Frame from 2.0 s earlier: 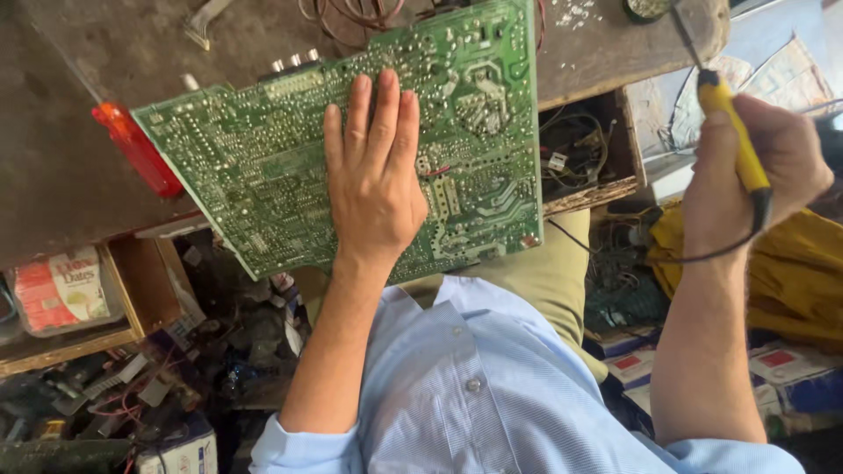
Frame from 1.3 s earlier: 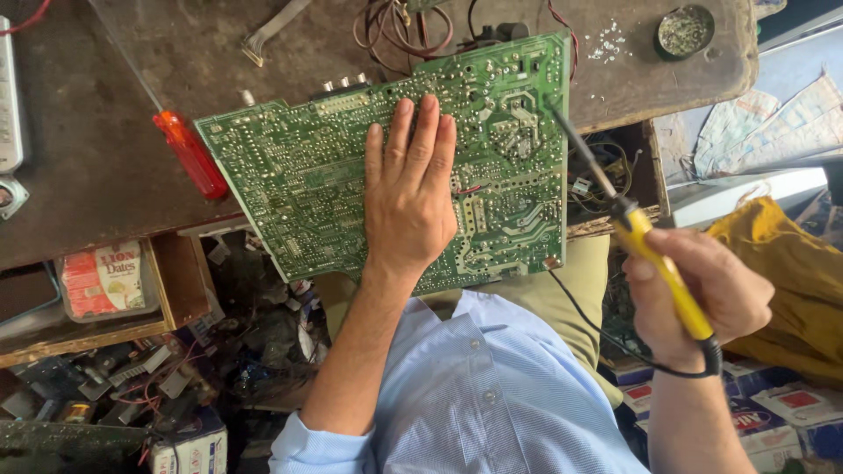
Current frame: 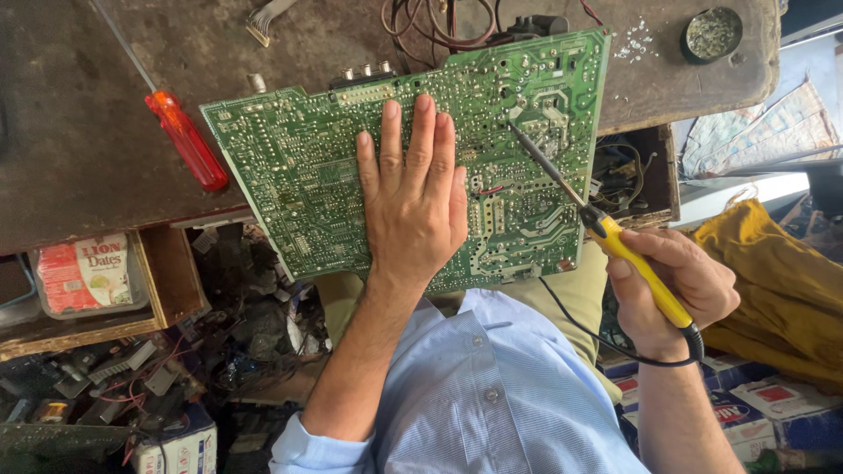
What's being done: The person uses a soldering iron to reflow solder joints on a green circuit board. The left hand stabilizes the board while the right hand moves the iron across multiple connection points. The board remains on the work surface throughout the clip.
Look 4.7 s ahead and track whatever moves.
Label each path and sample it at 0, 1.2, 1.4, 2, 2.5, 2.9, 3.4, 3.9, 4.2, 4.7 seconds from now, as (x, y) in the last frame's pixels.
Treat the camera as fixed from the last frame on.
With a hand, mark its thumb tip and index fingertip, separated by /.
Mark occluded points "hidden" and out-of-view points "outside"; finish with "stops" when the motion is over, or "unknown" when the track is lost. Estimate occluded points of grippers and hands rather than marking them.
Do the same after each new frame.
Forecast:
yellow-handled soldering iron: (607, 233) (616, 236) (613, 233) (625, 238) (613, 236) stops
right hand: (619, 247)/(632, 236) (632, 251)/(637, 239) (636, 252)/(634, 236) (649, 259)/(648, 244) (635, 254)/(634, 243) stops

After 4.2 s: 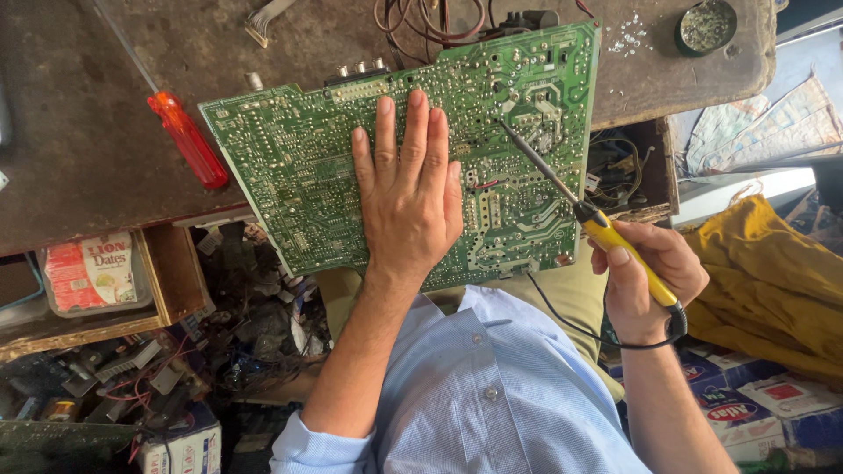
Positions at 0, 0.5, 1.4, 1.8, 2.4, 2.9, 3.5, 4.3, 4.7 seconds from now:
yellow-handled soldering iron: (598, 228) (599, 227) (606, 223) (605, 221) (605, 212) (603, 211) (637, 236) (623, 226) (626, 228)
right hand: (619, 247)/(621, 234) (623, 243)/(622, 232) (628, 238)/(627, 229) (626, 237)/(627, 228) (630, 232)/(629, 223) (626, 229)/(626, 221) (664, 258)/(662, 242) (636, 256)/(654, 239) (639, 248)/(649, 240)

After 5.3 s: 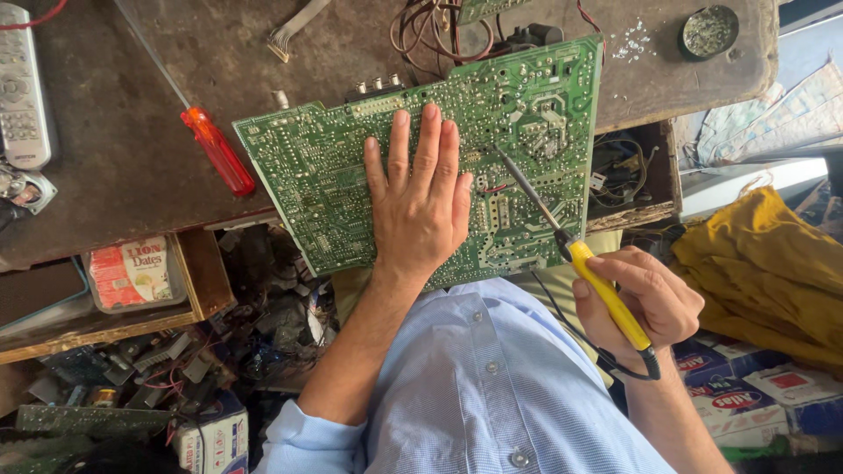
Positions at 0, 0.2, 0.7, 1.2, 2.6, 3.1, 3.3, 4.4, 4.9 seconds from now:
yellow-handled soldering iron: (578, 255) (582, 250) (622, 224) (595, 231) (572, 225) (566, 223) (566, 223) (594, 239) (570, 235)
right hand: (585, 269)/(599, 257) (587, 261)/(601, 250) (629, 237)/(649, 227) (601, 242)/(618, 234) (577, 234)/(594, 222) (573, 238)/(590, 229) (573, 238)/(587, 230) (605, 256)/(622, 249) (576, 247)/(593, 241)

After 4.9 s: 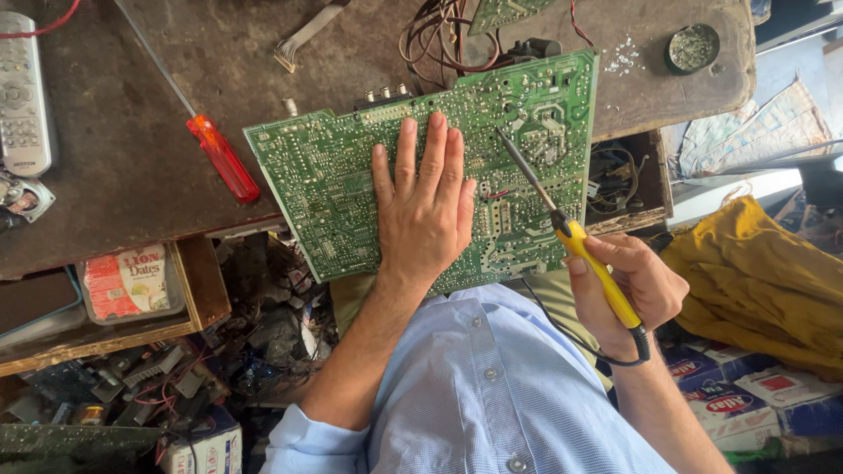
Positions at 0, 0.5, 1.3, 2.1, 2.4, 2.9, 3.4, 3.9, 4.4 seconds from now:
yellow-handled soldering iron: (572, 237) (570, 235) (589, 235) (575, 233) (575, 233) (576, 233) (584, 243) (574, 235) (575, 235)
right hand: (578, 248)/(594, 243) (577, 248)/(593, 242) (597, 249)/(615, 239) (585, 243)/(598, 233) (586, 243)/(599, 233) (586, 245)/(599, 232) (596, 252)/(611, 246) (584, 247)/(598, 235) (585, 247)/(598, 235)

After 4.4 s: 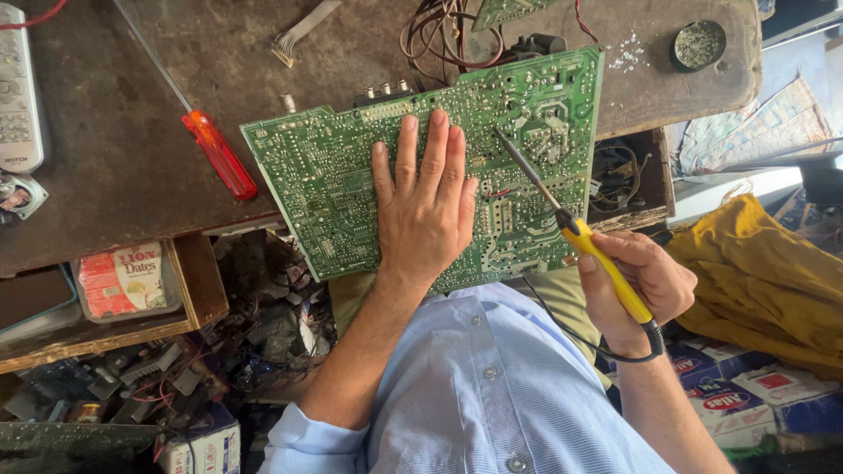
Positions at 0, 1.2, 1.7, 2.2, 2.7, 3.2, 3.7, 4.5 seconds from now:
yellow-handled soldering iron: (577, 234) (574, 246) (579, 235) (595, 237) (603, 252) (578, 246) (581, 234) (620, 197)
right hand: (588, 247)/(601, 235) (586, 252)/(599, 245) (589, 247)/(604, 236) (616, 246)/(620, 241) (621, 262)/(628, 255) (591, 255)/(605, 245) (598, 245)/(611, 242) (644, 202)/(643, 199)

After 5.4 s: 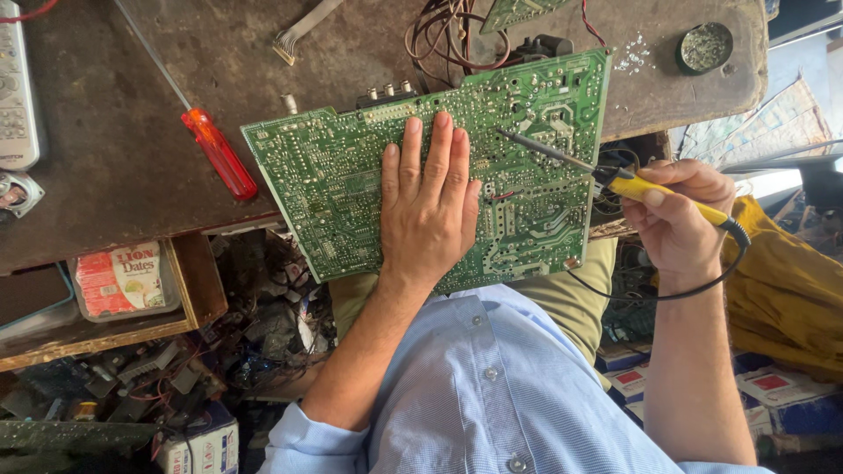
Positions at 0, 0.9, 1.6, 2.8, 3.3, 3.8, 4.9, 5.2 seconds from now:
yellow-handled soldering iron: (628, 186) (720, 158) (574, 245) (583, 243) (596, 233) (609, 218) (683, 189) (744, 141)
right hand: (653, 192)/(652, 185) (731, 171)/(737, 172) (579, 259)/(590, 246) (586, 256)/(602, 247) (618, 245)/(618, 240) (635, 227)/(627, 220) (701, 189)/(693, 190) (755, 149)/(758, 148)

